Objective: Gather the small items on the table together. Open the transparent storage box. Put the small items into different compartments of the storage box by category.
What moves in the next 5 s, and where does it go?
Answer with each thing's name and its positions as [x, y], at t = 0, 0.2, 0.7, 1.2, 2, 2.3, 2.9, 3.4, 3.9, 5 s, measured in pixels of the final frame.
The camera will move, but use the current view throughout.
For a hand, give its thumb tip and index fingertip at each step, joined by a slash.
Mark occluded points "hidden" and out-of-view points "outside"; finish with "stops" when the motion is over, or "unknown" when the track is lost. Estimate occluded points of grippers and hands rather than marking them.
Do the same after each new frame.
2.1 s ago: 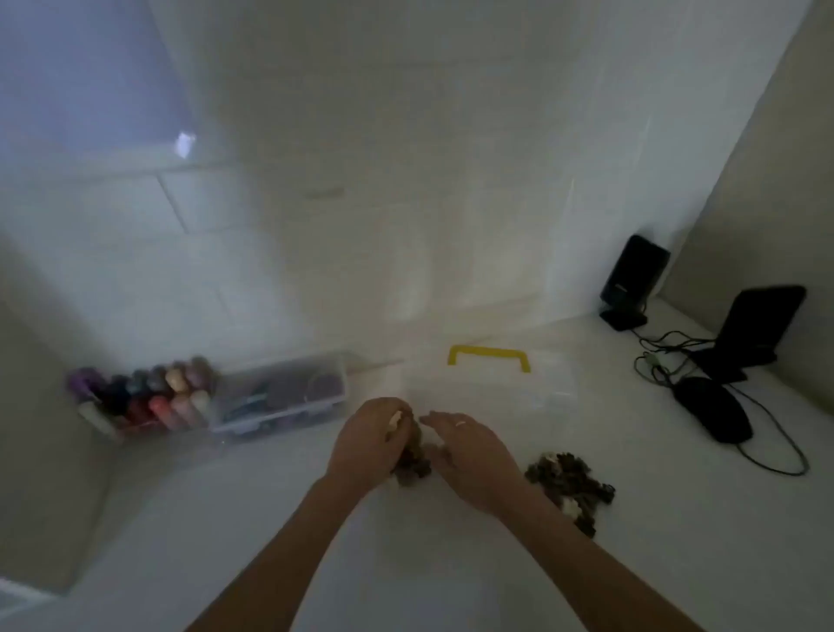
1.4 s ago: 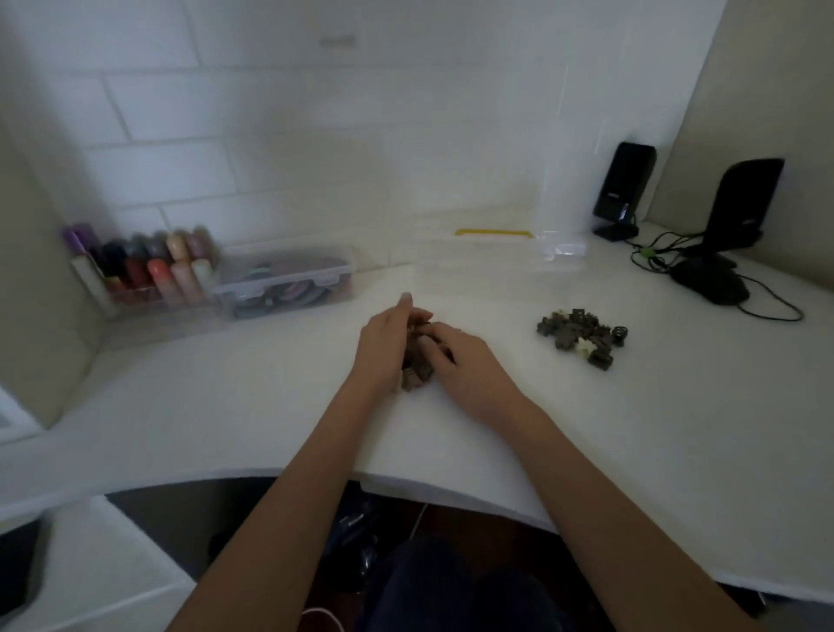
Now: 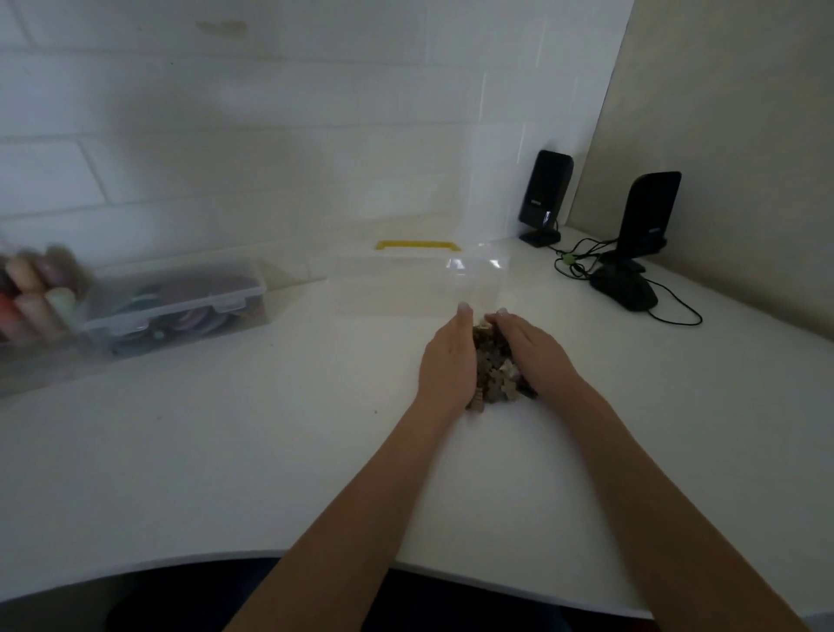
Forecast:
transparent storage box with yellow handle: [417, 276] [417, 276] [417, 276] [417, 276] [377, 311] [373, 317] [385, 306] [407, 307] [380, 307] [416, 302]
bunch of small hair clips: [493, 371] [486, 402] [459, 435] [452, 425] stops
pile of brown and cream hair clips: [508, 371] [496, 400] [473, 422] hidden hidden hidden hidden hidden hidden hidden
brown flower hair clip: hidden hidden [430, 369] [430, 369] [430, 369] [430, 369] [430, 369] [419, 374] [319, 325] [330, 317]
left hand: [462, 302]/[486, 314] [452, 323]/[481, 344] [390, 344]/[423, 340] [334, 304]/[322, 284] [280, 279]/[258, 241] [285, 294]/[276, 287] [279, 271]/[293, 275] [299, 252]/[329, 269] [281, 270]/[300, 281] [323, 272]/[349, 271]
right hand: [500, 308]/[485, 318] [486, 333]/[470, 341] [436, 456]/[453, 360] [475, 285]/[518, 238] [475, 222]/[464, 232] [463, 214]/[469, 211] [434, 370]/[422, 352] [434, 375]/[421, 373] [334, 322]/[326, 322] [382, 354]/[371, 321]

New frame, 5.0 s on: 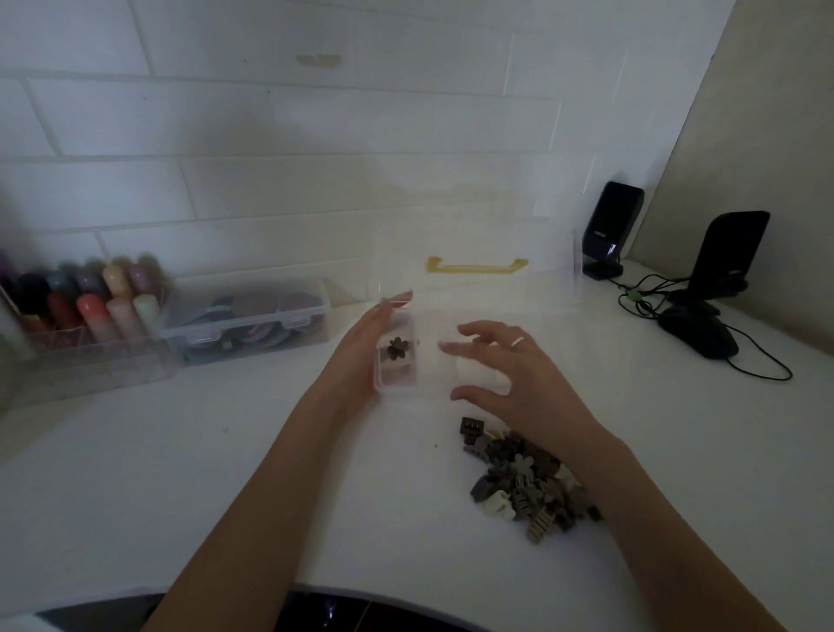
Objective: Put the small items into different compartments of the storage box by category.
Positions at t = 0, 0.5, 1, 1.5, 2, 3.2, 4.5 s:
dark square hair clip: [472, 427] [467, 425] [458, 353] [436, 375] stops
cream square hair clip: hidden hidden hidden [518, 418] [509, 408] [443, 369] [443, 369]
left hand: [391, 297]/[415, 297] [394, 293]/[413, 287] [396, 293]/[416, 290] [391, 293]/[411, 286] [399, 291]/[414, 285] [401, 297]/[419, 288] [409, 301]/[430, 291]
right hand: [449, 387]/[440, 352] [460, 421]/[455, 404] [459, 368]/[452, 340] [503, 398]/[501, 393] [511, 406]/[502, 393] [505, 392]/[491, 389] [485, 348]/[478, 326]

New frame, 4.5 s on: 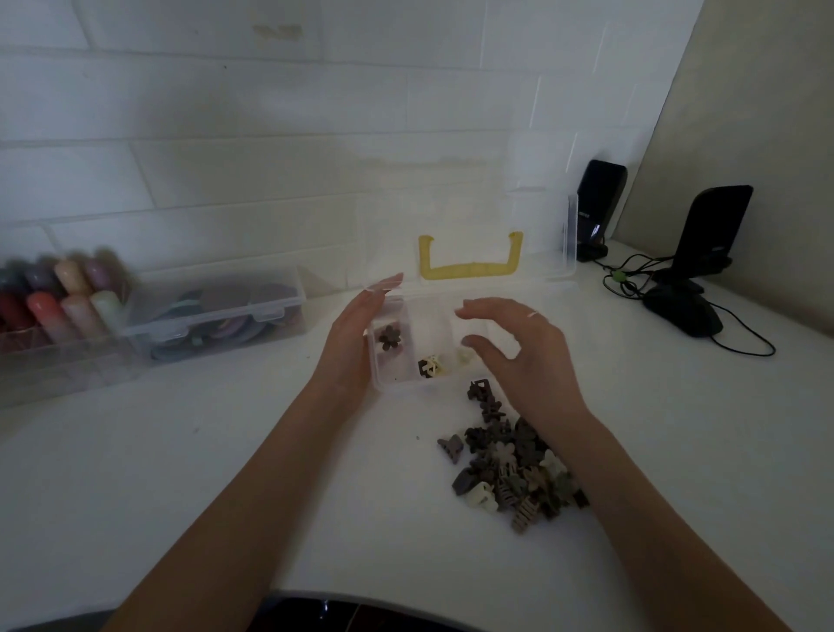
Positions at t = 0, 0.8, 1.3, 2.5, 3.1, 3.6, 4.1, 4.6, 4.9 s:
transparent storage box with yellow handle: [476, 323] [448, 315] [450, 318] [467, 311] [471, 316] [476, 317] stops
dark openwork hair clip: [480, 391] [481, 386] [471, 348] [421, 322] [423, 333] stops
taupe flower hair clip: hidden hidden hidden hidden hidden [484, 425] [478, 389] [477, 381] [470, 384]
left hand: [385, 289]/[406, 277] [365, 283]/[379, 276] [367, 288]/[388, 286] [374, 294]/[400, 292] [375, 294]/[405, 292] [376, 295]/[404, 292] [378, 295]/[405, 294] stops
right hand: [464, 335]/[457, 312] [482, 380]/[460, 369] [473, 356]/[470, 331] [424, 333]/[426, 325] [511, 390]/[487, 387] [485, 422]/[466, 420] [478, 405]/[459, 368] [464, 410]/[467, 374] [459, 410]/[456, 371]

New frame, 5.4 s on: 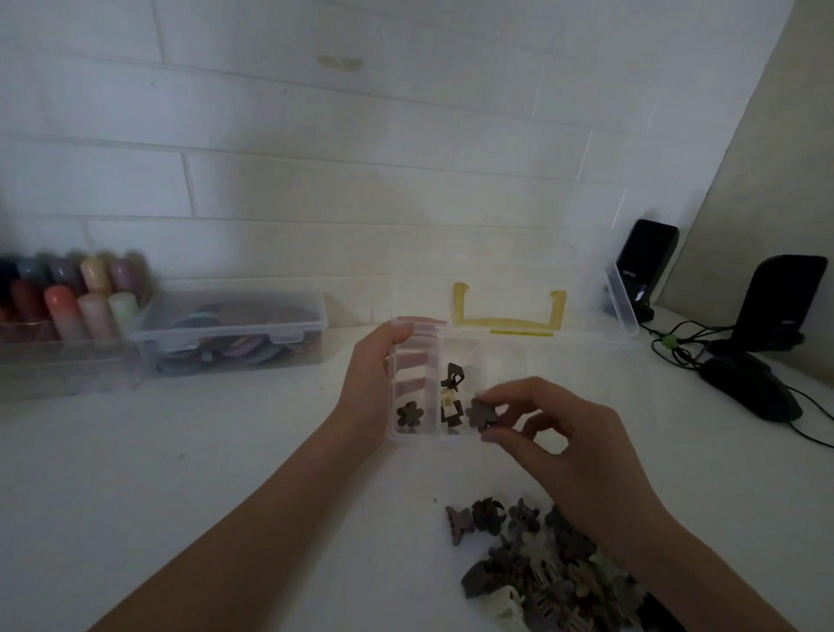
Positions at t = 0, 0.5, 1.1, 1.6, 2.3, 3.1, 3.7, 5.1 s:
transparent storage box with yellow handle: [516, 362] [514, 357] [513, 365] [514, 365] [514, 362] [513, 363] [514, 366] [492, 365]
taupe flower hair clip: [481, 414] [401, 422] stops
dark flower hair clip: [489, 513] [489, 513] [486, 513] [488, 446] [483, 424] [405, 396] stops
taupe butterfly hair clip: [459, 523] [459, 523] [459, 523] [459, 523] [459, 523] [459, 523] [494, 386] [517, 381]
left hand: [413, 323]/[446, 331] [414, 324]/[443, 328] [414, 324]/[443, 330] [413, 324]/[442, 333] [411, 326]/[435, 328] [415, 323]/[437, 327] [407, 333]/[432, 334] [386, 331]/[411, 327]
right hand: [481, 431]/[478, 403] [465, 423]/[458, 411] [460, 523]/[422, 462] [485, 464]/[494, 444] [483, 433]/[485, 419] [482, 470]/[458, 450] [497, 399]/[471, 366] [529, 388]/[523, 376]

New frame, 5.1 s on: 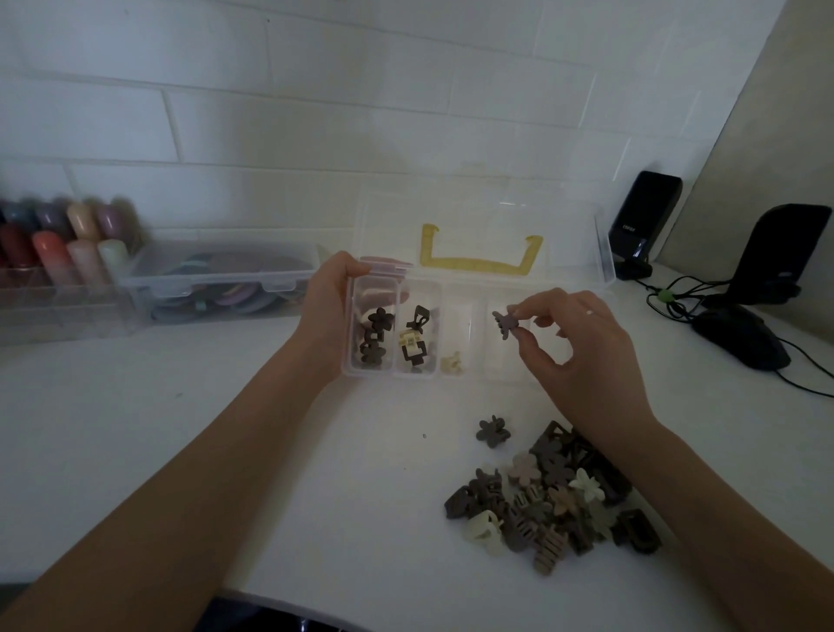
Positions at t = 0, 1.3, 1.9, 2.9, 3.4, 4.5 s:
taupe butterfly hair clip: [506, 322] [509, 370] stops
gray-brown flower hair clip: [493, 431] [493, 431] [488, 427] [382, 353] [382, 353] hidden
olive-brown flower hair clip: hidden hidden hidden [485, 482] [479, 464] [401, 315]
left hand: [376, 275]/[402, 273] [380, 276]/[404, 274] [378, 275]/[405, 273] [386, 273]/[411, 273] [385, 273]/[409, 272] [397, 263]/[419, 286]
right hand: [518, 331]/[512, 318] [471, 370]/[472, 356] [474, 436]/[478, 417] [506, 443]/[481, 423] [483, 469]/[461, 450] [412, 288]/[391, 280]

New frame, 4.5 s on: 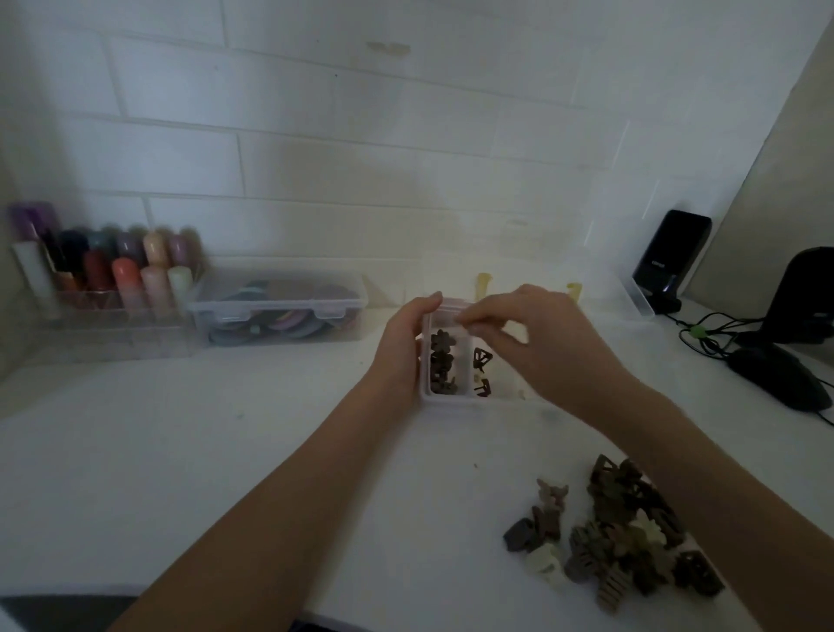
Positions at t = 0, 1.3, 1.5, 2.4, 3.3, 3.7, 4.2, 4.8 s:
transparent storage box with yellow handle: [541, 336] [546, 344] [555, 342] [545, 352] [556, 358] [555, 356] [558, 351] [555, 357]
beige flower hair clip: [553, 495] [506, 402] [450, 346] [455, 376] stops
gray flower hair clip: hidden [573, 487] [573, 487] [573, 488] [539, 405] [519, 381] [451, 347] [459, 350]
left hand: [449, 296]/[464, 318] [456, 289]/[474, 300] [457, 294]/[489, 318] [457, 305]/[476, 309] [471, 310]/[482, 331] [473, 308]/[476, 322] [483, 309]/[478, 331] [460, 306]/[487, 330]
right hand: [469, 322]/[449, 314] [519, 409]/[519, 398] [460, 350]/[457, 338] [563, 481]/[525, 456] [537, 424]/[539, 387] [515, 400]/[521, 387] [456, 352]/[458, 352] [625, 468]/[605, 462]

